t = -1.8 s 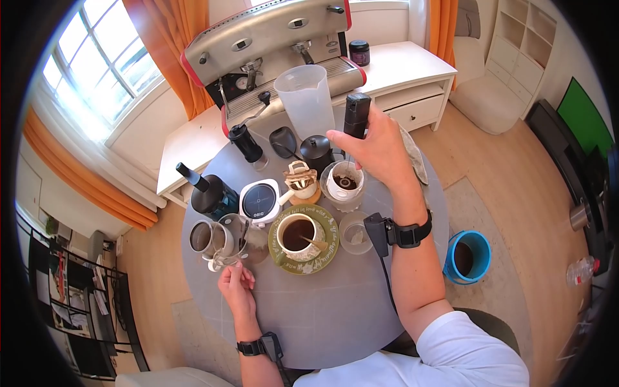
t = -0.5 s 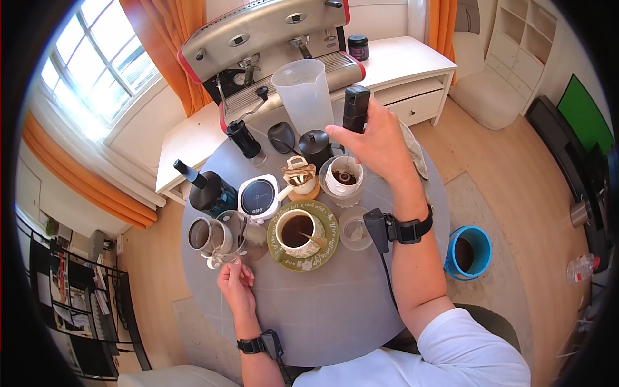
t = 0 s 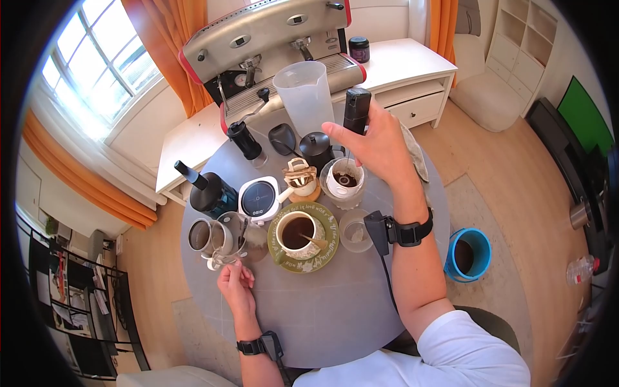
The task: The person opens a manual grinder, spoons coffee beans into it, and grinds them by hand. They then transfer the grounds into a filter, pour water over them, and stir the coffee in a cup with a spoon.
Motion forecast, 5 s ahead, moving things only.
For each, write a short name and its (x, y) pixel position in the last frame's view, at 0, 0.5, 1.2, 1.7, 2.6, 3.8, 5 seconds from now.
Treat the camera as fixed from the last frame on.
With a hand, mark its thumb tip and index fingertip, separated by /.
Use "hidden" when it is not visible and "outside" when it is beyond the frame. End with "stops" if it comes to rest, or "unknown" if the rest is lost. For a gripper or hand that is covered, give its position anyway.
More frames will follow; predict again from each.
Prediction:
black handheld milk frother: (356, 112) (356, 112) (357, 112) (358, 112) (359, 112) (409, 98) (376, 188)
right hand: (328, 128)/(346, 113) (332, 127)/(346, 112) (332, 129)/(345, 113) (334, 134)/(346, 110) (337, 131)/(347, 113) (407, 78)/(406, 90) (376, 191)/(390, 193)

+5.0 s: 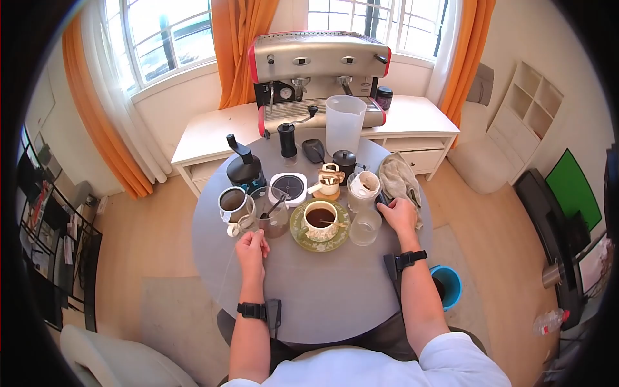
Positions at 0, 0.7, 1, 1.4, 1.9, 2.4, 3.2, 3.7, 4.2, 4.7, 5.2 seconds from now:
clear dripper with white paper filter: (365, 186) (366, 184) (369, 184) (371, 183) (373, 176) (370, 182) (371, 180) (376, 196) (373, 210) stops
right hand: (382, 204)/(392, 209) (357, 200)/(373, 164) (363, 199)/(378, 162) (367, 194)/(379, 163) (367, 186)/(379, 155) (365, 189)/(376, 157) (364, 196)/(377, 155) (369, 217)/(381, 166) (368, 228)/(377, 181) (343, 164)/(339, 163) (341, 167)/(337, 167)

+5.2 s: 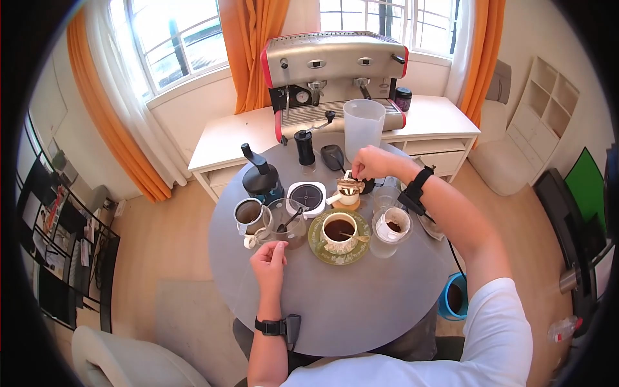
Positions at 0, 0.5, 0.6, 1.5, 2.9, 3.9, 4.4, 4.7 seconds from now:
left hand: (282, 240)/(287, 245) (341, 195)/(342, 187) (341, 193)/(342, 188) (330, 191)/(327, 190) (327, 181)/(330, 179) (343, 176)/(333, 177) (345, 182)/(335, 181) (342, 184)/(334, 183)
right hand: (360, 176)/(356, 176) (363, 176)/(358, 174) (364, 177)/(360, 175) (373, 175)/(370, 173) (371, 175)/(368, 175) (352, 180)/(359, 177) stops

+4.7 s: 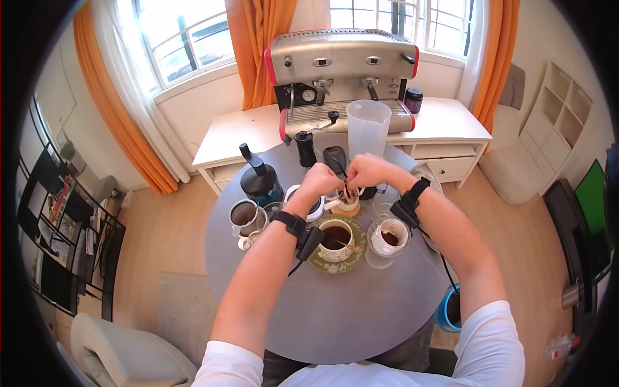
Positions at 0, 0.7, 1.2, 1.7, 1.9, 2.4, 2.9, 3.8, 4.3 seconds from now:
clear glass cup: (385, 208) (385, 208) (385, 208) (385, 208) (385, 208) (385, 208) (385, 208) (385, 208) (399, 194)
left hand: (341, 188)/(333, 187) (336, 186)/(328, 188) (338, 184)/(330, 181) (342, 185)/(333, 186) (338, 189)/(331, 189) (337, 183)/(331, 183) (334, 190)/(329, 190) (291, 192)/(300, 193) (228, 247)/(227, 246)
right hand: (351, 188)/(355, 183) (358, 185)/(367, 184) (385, 188)/(389, 185) (351, 186)/(360, 184) (354, 187)/(360, 185) (364, 185)/(367, 182) (363, 191)/(367, 189) (401, 226)/(393, 184) (393, 216)/(403, 171)

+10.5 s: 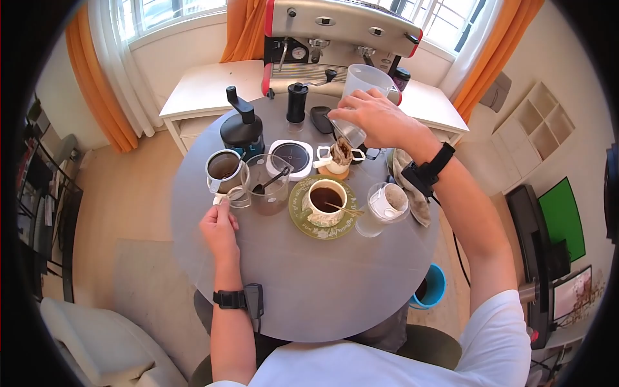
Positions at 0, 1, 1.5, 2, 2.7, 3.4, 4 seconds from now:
clear glass cup: (349, 131) (402, 154) (380, 176) stops
left hand: (223, 198)/(229, 219) (226, 198)/(232, 218) (225, 198)/(230, 220) (219, 202)/(225, 226) (326, 140)/(317, 132) (373, 148)/(337, 125) (363, 159)/(342, 127)
right hand: (370, 134)/(334, 118) (397, 174)/(401, 129) (373, 190)/(380, 154) (411, 182)/(417, 163) (418, 183)/(417, 181) stops

